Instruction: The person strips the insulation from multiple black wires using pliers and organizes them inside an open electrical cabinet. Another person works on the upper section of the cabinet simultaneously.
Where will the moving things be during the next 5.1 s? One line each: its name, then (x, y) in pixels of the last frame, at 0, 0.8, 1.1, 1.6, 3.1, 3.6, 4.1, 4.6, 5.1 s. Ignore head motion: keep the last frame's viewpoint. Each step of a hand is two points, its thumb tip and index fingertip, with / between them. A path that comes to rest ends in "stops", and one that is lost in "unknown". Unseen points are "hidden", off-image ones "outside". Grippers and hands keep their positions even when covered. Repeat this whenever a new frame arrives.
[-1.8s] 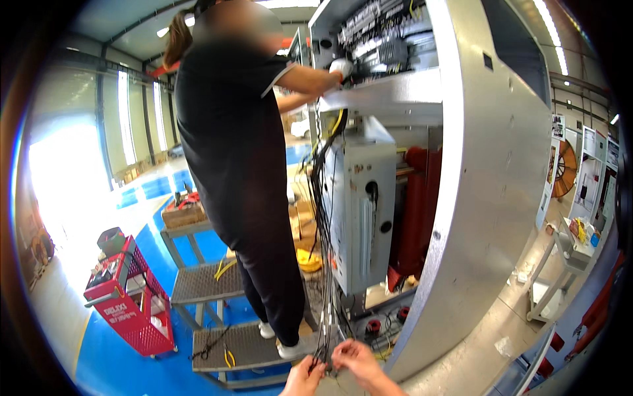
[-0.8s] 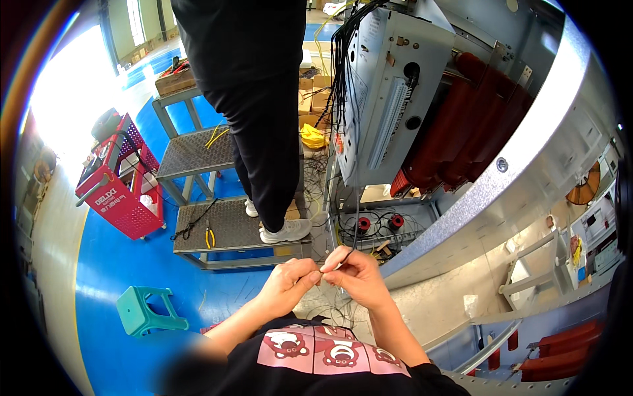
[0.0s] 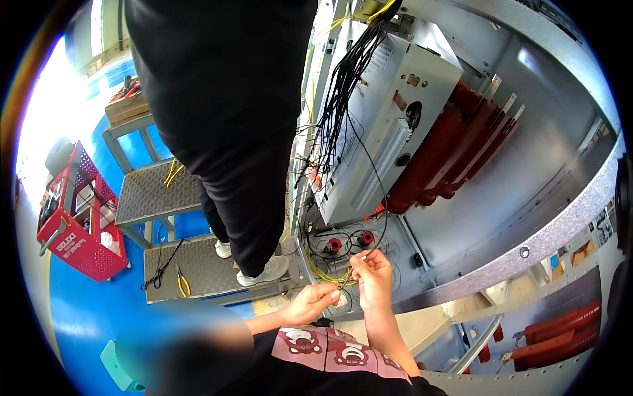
bundle of black wires: (334, 109) (358, 117) (375, 166) (378, 176) (375, 153) (369, 155) (371, 155) (376, 157) (386, 152)
left hand: (336, 292)/(333, 302) (375, 132)/(363, 122) (380, 142)/(384, 149) (345, 191)/(345, 197) (330, 195)/(322, 197) (329, 202)/(322, 206) (329, 194)/(318, 212) (319, 210)/(310, 221) (325, 219)/(311, 229)
right hand: (354, 258)/(360, 258) (361, 225)/(375, 208) (344, 196)/(355, 179) (358, 196)/(353, 184) (348, 165)/(347, 166) (343, 172)/(346, 169) (339, 169)/(342, 149) (349, 166)/(350, 149) (361, 148)/(364, 139)

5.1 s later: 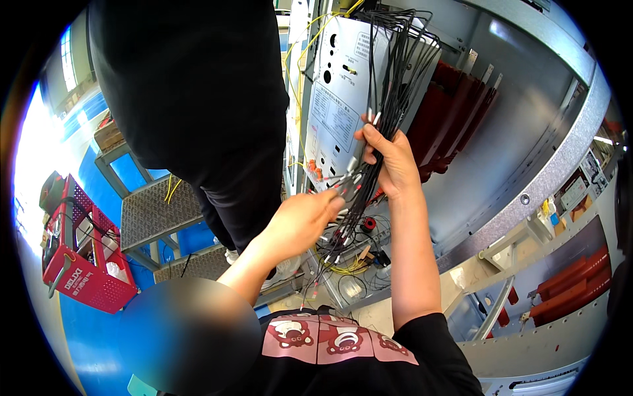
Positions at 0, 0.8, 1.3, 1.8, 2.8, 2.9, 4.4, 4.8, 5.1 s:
bundle of black wires: (386, 129) (383, 153) (389, 171) (400, 172) (383, 173) (384, 173) (401, 168) (399, 163) (391, 166)
left hand: (341, 198)/(328, 210) (302, 180)/(295, 191) (362, 217)/(360, 210) (339, 216)/(340, 211) (353, 211)/(346, 219) (354, 211)/(347, 219) (357, 227)/(352, 238) (315, 210)/(306, 204) (380, 209)/(374, 216)
right hand: (363, 129)/(362, 122) (372, 170)/(362, 160) (380, 197)/(371, 175) (390, 201)/(384, 185) (360, 208)/(362, 203) (360, 208)/(363, 202) (380, 198)/(384, 183) (393, 182)/(383, 179) (376, 185)/(377, 186)

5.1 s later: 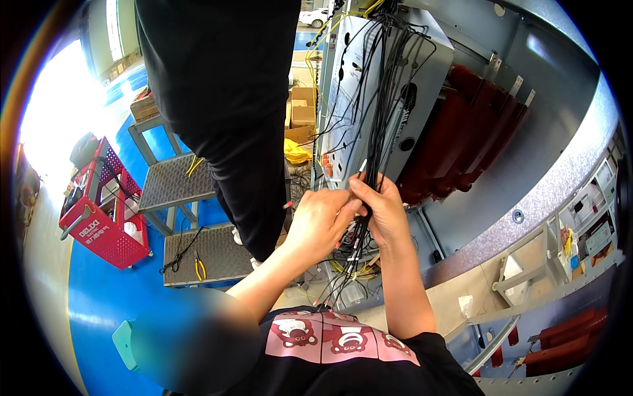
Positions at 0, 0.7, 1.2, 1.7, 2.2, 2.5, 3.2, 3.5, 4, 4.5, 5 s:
bundle of black wires: (374, 163) (390, 156) (374, 185) (366, 203) (365, 208) (380, 220) (352, 221) (346, 240) (351, 242) (369, 241) (359, 245)
left hand: (354, 205)/(349, 212) (316, 222)/(315, 222) (332, 233)/(332, 214) (333, 256)/(326, 258) (343, 269)/(347, 260) (350, 277)/(346, 282) (297, 270)/(293, 272) (273, 266)/(282, 240) (306, 283)/(304, 275) (334, 315)/(333, 318) (315, 299)/(321, 307)
right hand: (355, 180)/(357, 182) (384, 141)/(375, 145) (363, 203)/(357, 193) (351, 246)/(352, 232) (346, 264)/(347, 258) (359, 251)/(364, 250) (322, 244)/(326, 241) (320, 266)/(324, 250) (332, 286)/(326, 262) (356, 282)/(343, 279) (341, 290)/(332, 275)

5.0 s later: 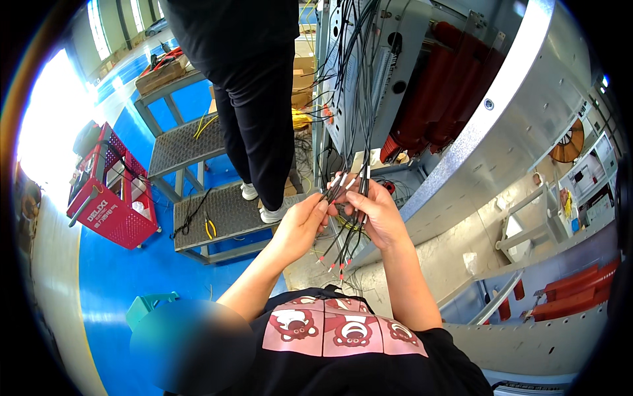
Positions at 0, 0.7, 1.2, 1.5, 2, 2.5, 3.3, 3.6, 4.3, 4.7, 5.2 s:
bundle of black wires: (362, 148) (361, 143) (354, 150) (363, 137) (356, 144) (358, 149) (360, 138) (362, 135) (355, 143) (363, 138) (378, 139)
left hand: (326, 203)/(332, 214) (318, 199)/(322, 209) (322, 197)/(326, 208) (319, 199)/(320, 207) (311, 188)/(321, 199) (316, 197)/(316, 206) (321, 200)/(317, 209) (327, 214)/(327, 215) (312, 192)/(311, 197) (320, 193)/(319, 198) (305, 183)/(306, 173)
right hand: (349, 189)/(341, 180) (348, 177)/(346, 175) (330, 189)/(335, 189) (340, 174)/(344, 175) (330, 183)/(330, 186) (329, 193)/(332, 193) (335, 185)/(339, 177) (338, 178)/(336, 175) (329, 189)/(321, 182) (328, 188)/(327, 187) (343, 178)/(346, 182)

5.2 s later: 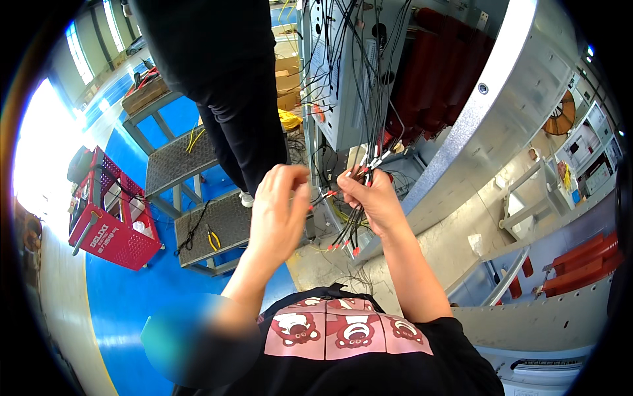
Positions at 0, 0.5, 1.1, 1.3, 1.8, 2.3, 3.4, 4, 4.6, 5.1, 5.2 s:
bundle of black wires: (374, 134) (365, 135) (364, 126) (360, 133) (365, 133) (359, 139) (359, 122) (335, 138) (340, 137) (339, 137) (331, 131)
left hand: (305, 187)/(305, 177) (313, 184)/(317, 174) (301, 189)/(307, 185) (300, 180)/(303, 172) (346, 179)/(341, 177) (332, 194)/(326, 197) (325, 207)/(329, 205) (318, 201)/(329, 205) (319, 205)/(322, 207) stops
right hand: (342, 177)/(345, 181) (336, 174)/(336, 177) (335, 159)/(335, 164) (342, 168)/(338, 166) (348, 185)/(344, 175) (340, 182)/(346, 166) (351, 169)/(344, 167) (318, 190)/(306, 198) (324, 204)/(320, 200) (329, 182)/(335, 185) (330, 178)/(335, 182)

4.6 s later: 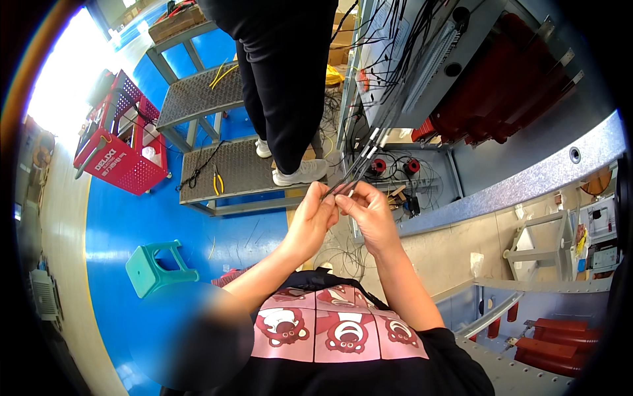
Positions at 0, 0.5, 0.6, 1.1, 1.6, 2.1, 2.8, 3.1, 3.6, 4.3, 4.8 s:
bundle of black wires: (381, 124) (380, 124) (373, 114) (392, 117) (419, 115) (426, 129) (409, 125) (391, 128) (404, 146) (391, 122) (378, 112)
yellow-handled pliers: (218, 181) (218, 181) (218, 181) (218, 181) (218, 181) (216, 180) (261, 208) (323, 205) (389, 242) (423, 268) (403, 228)
left hand: (333, 195)/(335, 199) (333, 201)/(335, 206) (333, 203)/(335, 205) (356, 217)/(347, 216) (248, 215)/(248, 217) (227, 194)/(220, 193) (259, 229)/(258, 223) (314, 227)/(315, 216) (333, 181)/(363, 171) (402, 210)/(408, 205) (402, 196)/(399, 195)
right hand: (339, 197)/(336, 190) (352, 173)/(358, 179) (355, 170)/(359, 175) (376, 154)/(360, 151) (381, 155)/(377, 150) (392, 171)/(393, 173) (367, 172)/(392, 165) (336, 203)/(338, 196) (376, 228)/(363, 237) (414, 254)/(396, 254) (393, 220)/(396, 216)

